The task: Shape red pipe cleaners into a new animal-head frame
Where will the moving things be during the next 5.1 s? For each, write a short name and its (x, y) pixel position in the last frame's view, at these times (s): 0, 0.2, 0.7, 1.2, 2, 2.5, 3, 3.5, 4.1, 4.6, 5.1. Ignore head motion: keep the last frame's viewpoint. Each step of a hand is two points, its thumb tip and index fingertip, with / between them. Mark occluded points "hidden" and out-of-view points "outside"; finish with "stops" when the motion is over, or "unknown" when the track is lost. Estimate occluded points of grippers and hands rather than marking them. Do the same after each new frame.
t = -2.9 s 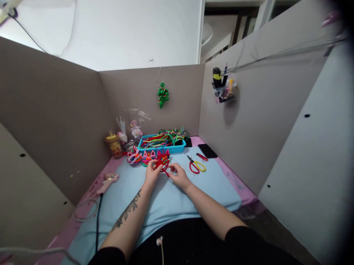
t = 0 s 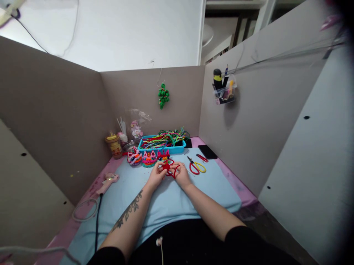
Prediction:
red pipe-cleaner frame: (169, 169) (169, 169) (169, 169) (162, 164) (157, 162) (163, 164) (165, 166) (166, 164) (167, 169) stops
left hand: (168, 169)/(165, 166) (169, 170)/(165, 166) (170, 171)/(167, 166) (164, 165)/(161, 164) (157, 163)/(154, 163) (163, 165)/(160, 164) (165, 167)/(163, 165) (162, 164)/(161, 163) (167, 168)/(164, 166) stops

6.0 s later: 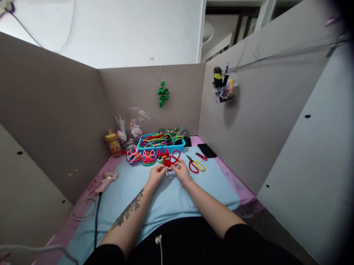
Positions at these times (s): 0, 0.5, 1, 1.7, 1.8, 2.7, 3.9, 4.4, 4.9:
left hand: (168, 168)/(168, 169) (166, 166)/(164, 170) (168, 168)/(166, 171) (165, 165)/(166, 169) (164, 162)/(164, 167) (167, 160)/(166, 166) unknown

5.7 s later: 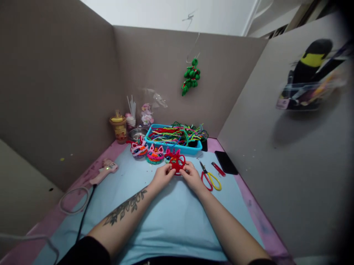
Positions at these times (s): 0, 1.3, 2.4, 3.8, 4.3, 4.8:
left hand: (175, 170)/(175, 171) (176, 169)/(174, 162) (179, 172)/(176, 167) (179, 172)/(176, 167) (178, 170)/(174, 165) (174, 166)/(170, 162)
right hand: (180, 170)/(182, 175) (182, 170)/(183, 172) (184, 167)/(184, 169) (184, 169)/(184, 170) (181, 172)/(180, 170) (186, 171)/(189, 163)

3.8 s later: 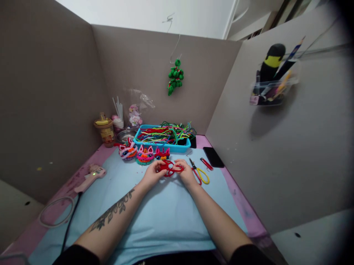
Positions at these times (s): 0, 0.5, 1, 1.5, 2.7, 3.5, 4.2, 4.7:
left hand: (168, 170)/(165, 165) (167, 168)/(164, 164) (164, 165)/(160, 161) (164, 166)/(160, 161) (170, 174)/(167, 167) (168, 171)/(165, 165) (169, 173)/(166, 167) (166, 169)/(164, 164)
right hand: (173, 167)/(174, 168) (170, 170)/(170, 168) (176, 169)/(177, 160) (165, 178)/(162, 179) (173, 167)/(171, 168) (172, 169)/(169, 168) (171, 170)/(170, 170) (171, 169)/(170, 166)

